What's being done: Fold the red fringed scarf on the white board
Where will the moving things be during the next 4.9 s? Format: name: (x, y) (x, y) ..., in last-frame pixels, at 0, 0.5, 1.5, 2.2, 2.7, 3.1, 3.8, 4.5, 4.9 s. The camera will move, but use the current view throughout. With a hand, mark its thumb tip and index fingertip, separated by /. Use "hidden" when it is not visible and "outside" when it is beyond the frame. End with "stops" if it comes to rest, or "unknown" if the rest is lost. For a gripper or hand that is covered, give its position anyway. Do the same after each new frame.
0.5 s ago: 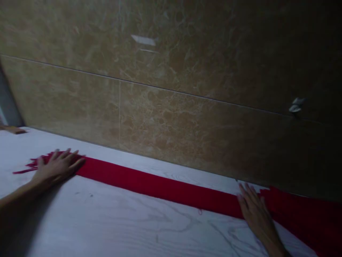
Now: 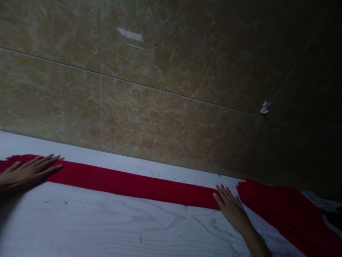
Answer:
red fringed scarf: (124, 183) (126, 185) (129, 183) (125, 183) (125, 182) (130, 184) (131, 185) (135, 185) (134, 185)
right hand: (216, 198)/(217, 187) (202, 188)/(205, 178) (173, 202)/(171, 202) (173, 198)/(173, 200) (175, 193)/(172, 196) (175, 197)/(173, 200) (174, 200)/(172, 203) (174, 190)/(174, 179) (173, 196)/(171, 183)

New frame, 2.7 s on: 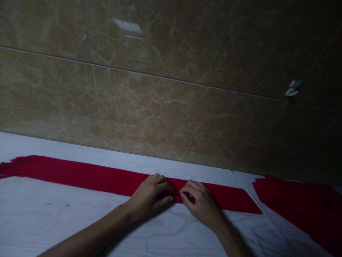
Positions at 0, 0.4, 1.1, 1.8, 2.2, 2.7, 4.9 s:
red fringed scarf: (127, 183) (133, 184) (134, 185) (140, 185) (138, 185) (137, 184) (144, 185)
left hand: (171, 196)/(174, 194) (170, 200)/(171, 201) (172, 203)/(170, 202) (178, 189)/(178, 176) (182, 203)/(178, 179) (178, 197)/(178, 181) (193, 196)/(189, 182)
right hand: (183, 193)/(180, 196) (184, 198)/(181, 201) (183, 201)/(181, 204) (182, 190)/(181, 177) (181, 195)/(178, 181) (181, 194)/(182, 179) unknown

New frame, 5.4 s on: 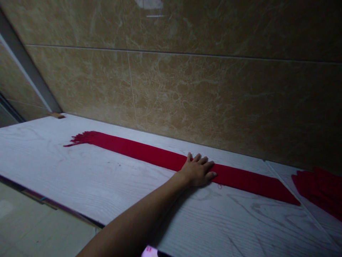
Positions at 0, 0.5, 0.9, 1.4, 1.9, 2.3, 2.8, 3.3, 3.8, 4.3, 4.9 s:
left hand: (218, 175)/(214, 163) (219, 175)/(215, 162) (223, 180)/(221, 165) (223, 182)/(221, 169) (224, 189)/(228, 181) (219, 176)/(219, 163) (223, 183)/(219, 166) (219, 176)/(215, 162) (220, 179)/(217, 165) (220, 179)/(215, 163) (223, 182)/(222, 165)

